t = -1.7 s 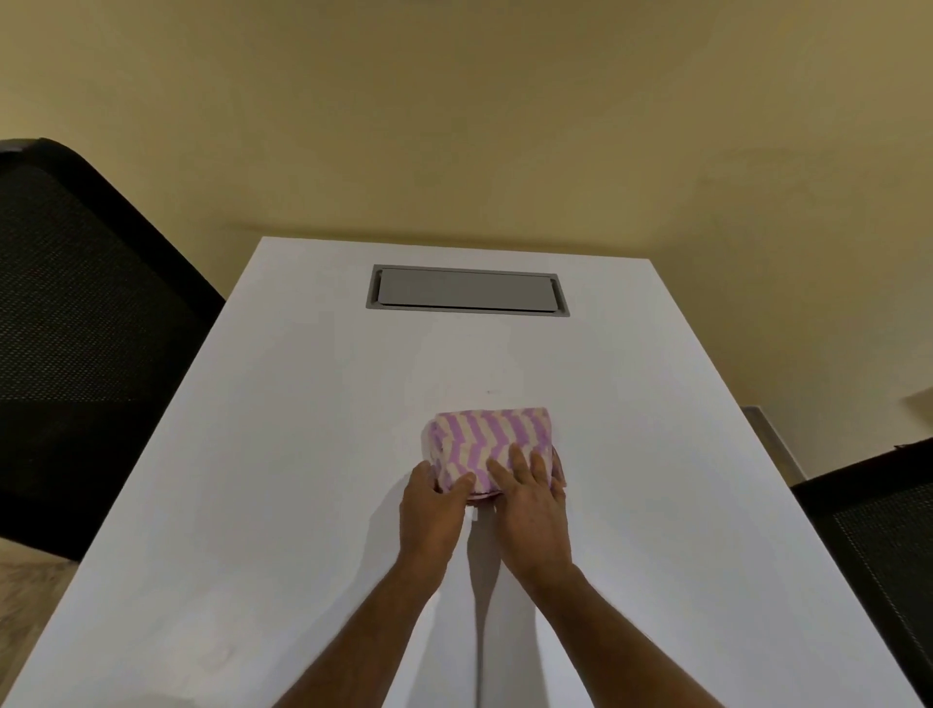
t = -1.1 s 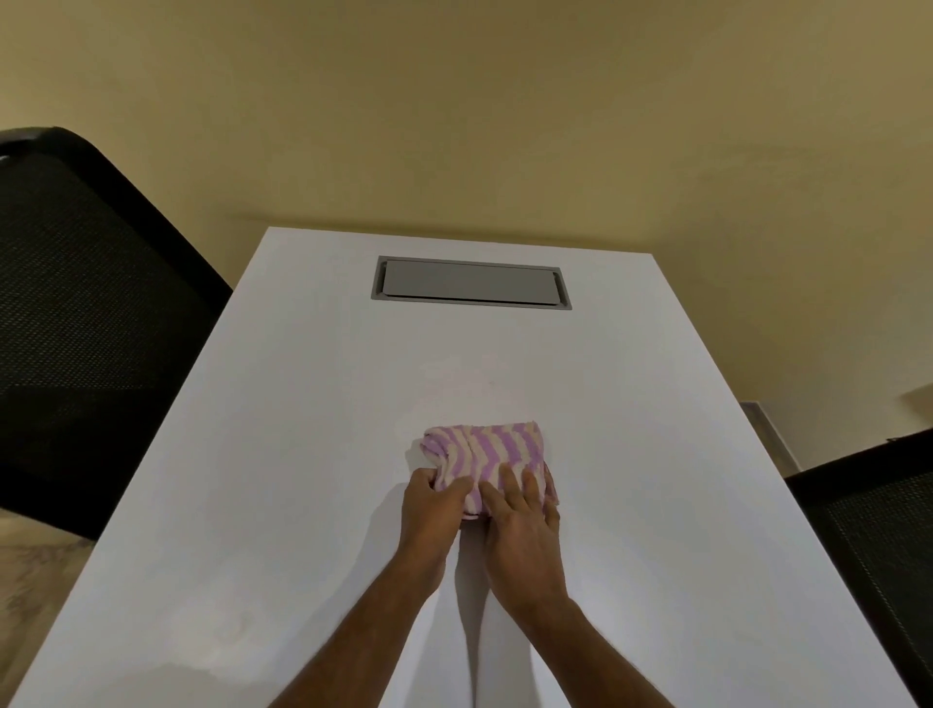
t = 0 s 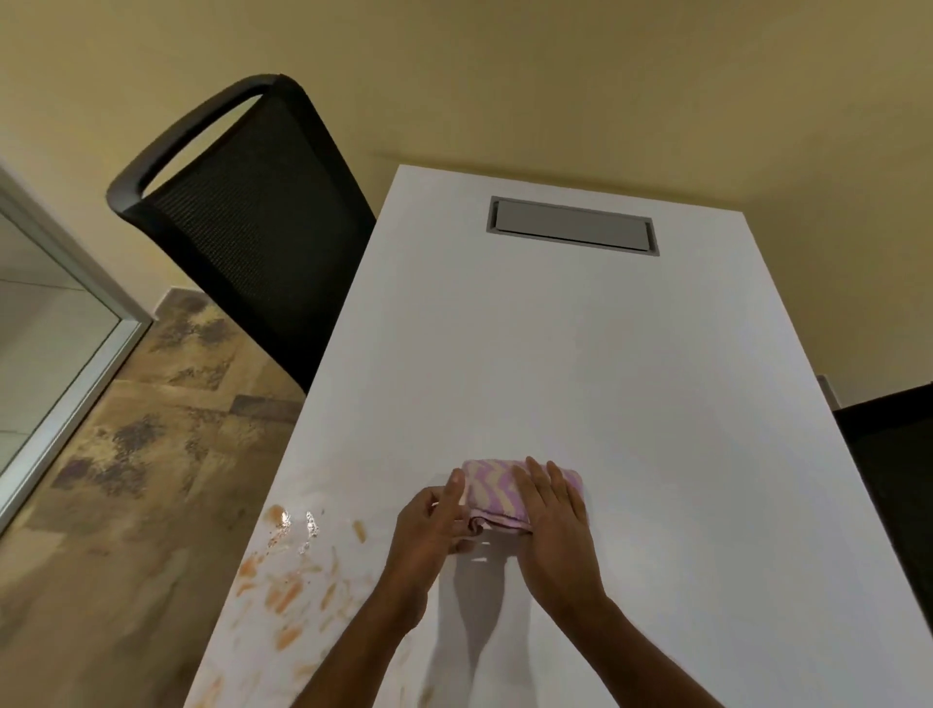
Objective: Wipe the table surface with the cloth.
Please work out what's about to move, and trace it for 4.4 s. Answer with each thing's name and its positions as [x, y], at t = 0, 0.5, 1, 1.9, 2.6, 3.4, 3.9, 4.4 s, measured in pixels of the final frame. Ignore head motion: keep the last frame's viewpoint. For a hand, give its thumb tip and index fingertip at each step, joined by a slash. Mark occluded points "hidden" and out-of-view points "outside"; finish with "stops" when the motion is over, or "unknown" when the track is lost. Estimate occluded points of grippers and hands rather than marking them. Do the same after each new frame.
purple and cream striped cloth: [518, 495] [511, 581] [524, 705] outside outside outside outside outside
left hand: [457, 471]/[469, 492] [350, 631]/[336, 587] outside outside outside outside outside outside
right hand: [536, 521]/[519, 467] [497, 620]/[500, 551] outside/[490, 682] outside outside outside outside outside

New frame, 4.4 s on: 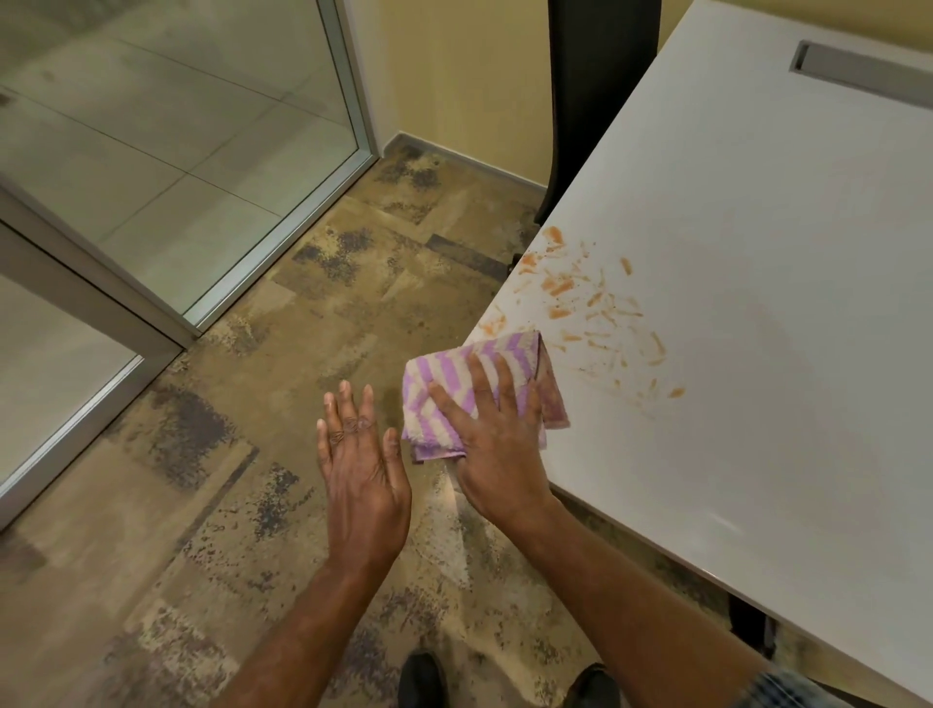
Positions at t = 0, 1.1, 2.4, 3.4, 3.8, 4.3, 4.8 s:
purple and cream striped cloth: [481, 394] [509, 388] [586, 378] [667, 384] [604, 328] [525, 351] [678, 399]
left hand: [386, 432]/[361, 387] [411, 416]/[394, 375] [475, 396]/[453, 352] [491, 373]/[469, 332] [477, 362]/[458, 324] [477, 361]/[441, 321] [474, 357]/[445, 318]
right hand: [441, 448]/[437, 378] [469, 431]/[470, 362] [535, 403]/[552, 333] [632, 409]/[655, 345] [559, 349]/[578, 289] [498, 405]/[489, 339] [648, 441]/[660, 382]

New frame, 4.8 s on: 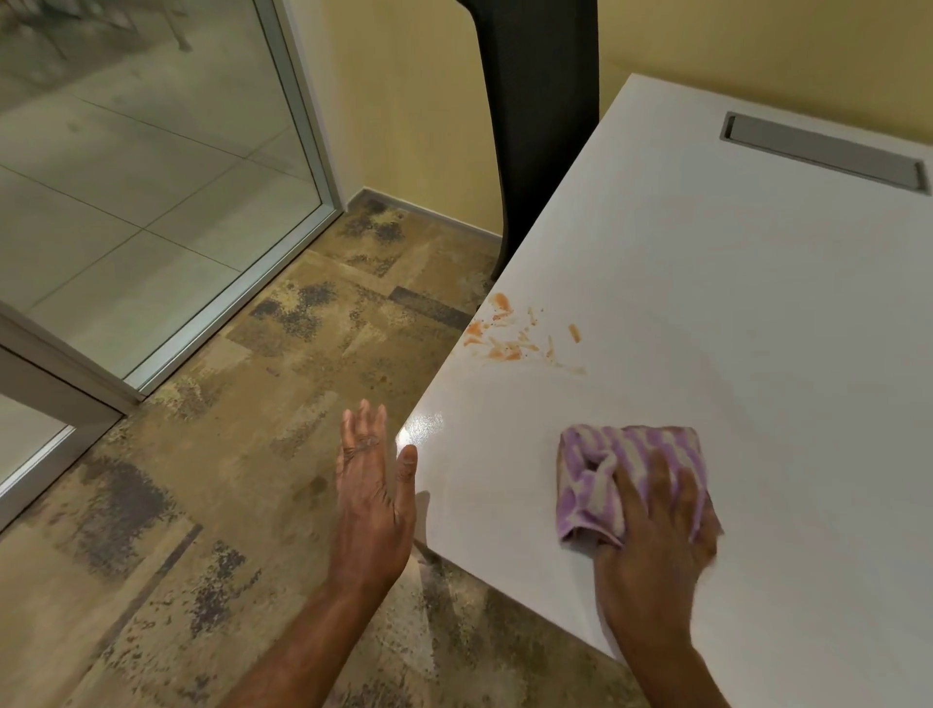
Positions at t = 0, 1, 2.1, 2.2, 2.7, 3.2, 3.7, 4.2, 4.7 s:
purple and cream striped cloth: [631, 485] [546, 422] [587, 343] [579, 336] [542, 307] [490, 343] [517, 433] [581, 387] [579, 323]
left hand: [406, 451]/[377, 404] [467, 414]/[445, 372] [467, 358]/[446, 322] [466, 353]/[447, 317] [449, 345]/[434, 309] [435, 321]/[419, 288] [454, 344]/[438, 307] [464, 346]/[452, 310] [470, 320]/[463, 289]
right hand: [603, 536]/[613, 463] [513, 488]/[514, 414] [548, 361]/[574, 310] [545, 354]/[567, 299] [494, 329]/[523, 277] [452, 394]/[450, 329] [484, 485]/[503, 413] [542, 418]/[581, 366] [535, 328]/[575, 280]

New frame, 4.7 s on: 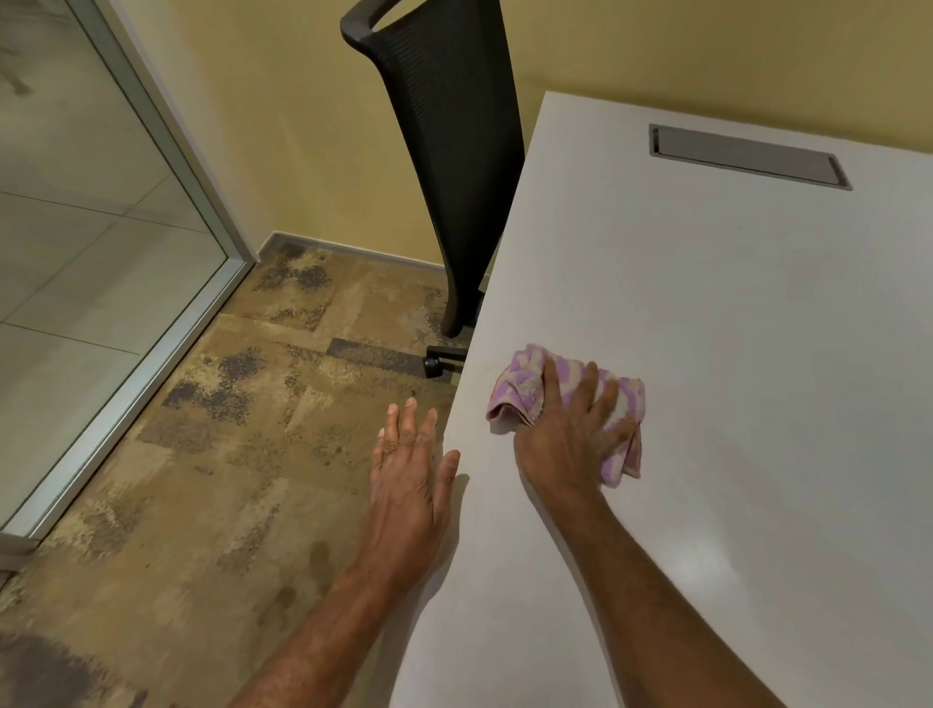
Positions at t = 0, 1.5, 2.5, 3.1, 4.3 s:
purple and cream striped cloth: [569, 407] [704, 538] [750, 528] [504, 531] outside
left hand: [449, 452]/[430, 403] [646, 497]/[608, 437] [582, 569]/[549, 501] [415, 585]/[385, 517] outside/[597, 694]
right hand: [519, 420]/[554, 357] [661, 595]/[677, 525] [675, 549]/[716, 481] [456, 612]/[458, 513] outside

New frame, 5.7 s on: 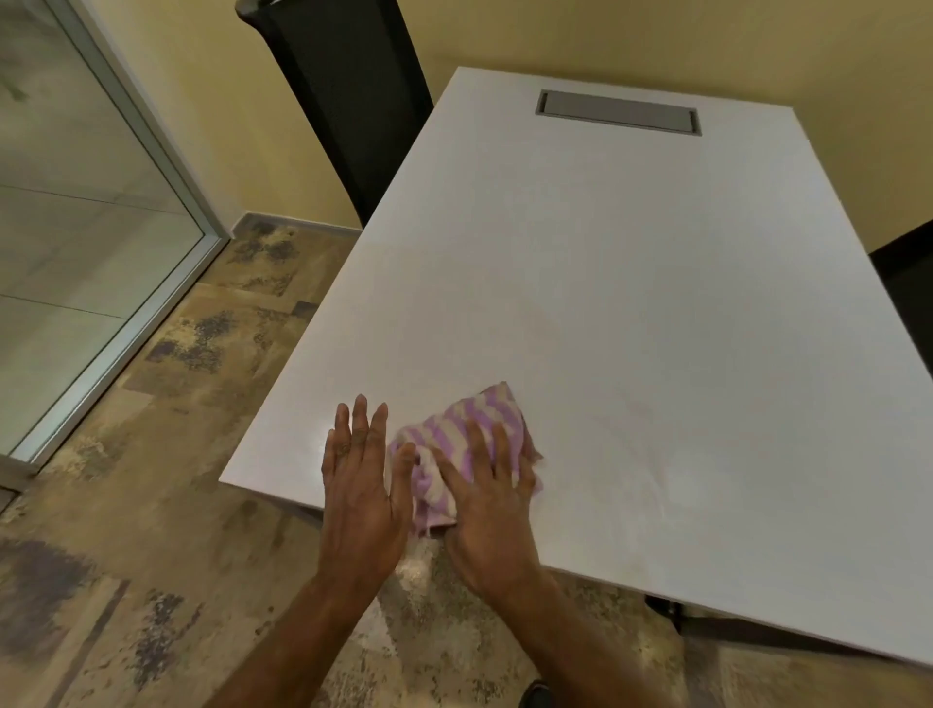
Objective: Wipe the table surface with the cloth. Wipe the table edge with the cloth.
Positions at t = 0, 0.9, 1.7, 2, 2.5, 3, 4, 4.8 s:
purple and cream striped cloth: [466, 455] [495, 391] [307, 429] [338, 481] [441, 513] [524, 510] [580, 555] [669, 581]
left hand: [404, 451]/[380, 403] [327, 459]/[303, 421] [247, 486]/[212, 443] [253, 493]/[218, 448] [315, 504]/[293, 456] [349, 533]/[343, 474] [400, 557]/[386, 493] [410, 563]/[392, 509]
right hand: [430, 508]/[434, 438] [432, 432]/[470, 366] [269, 491]/[267, 432] [316, 558]/[296, 481] [432, 573]/[428, 505] [533, 541]/[517, 516] [586, 604]/[564, 564] [638, 622]/[675, 579]

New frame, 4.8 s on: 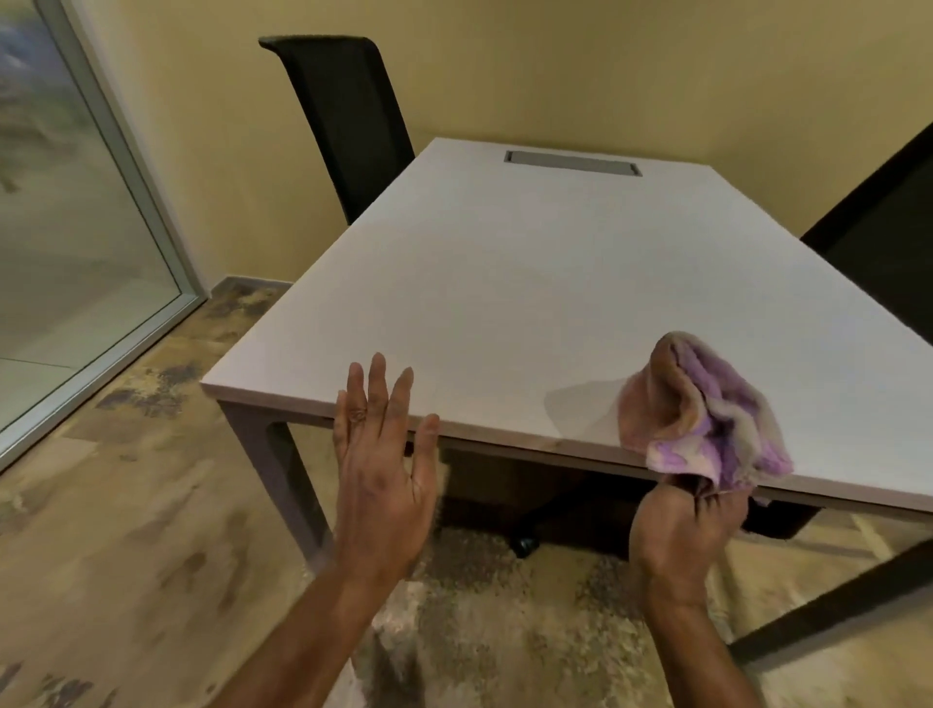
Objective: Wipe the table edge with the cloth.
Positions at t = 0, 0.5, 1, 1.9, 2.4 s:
purple and cream striped cloth: [703, 415] [686, 428] [669, 441] [608, 461] [601, 460]

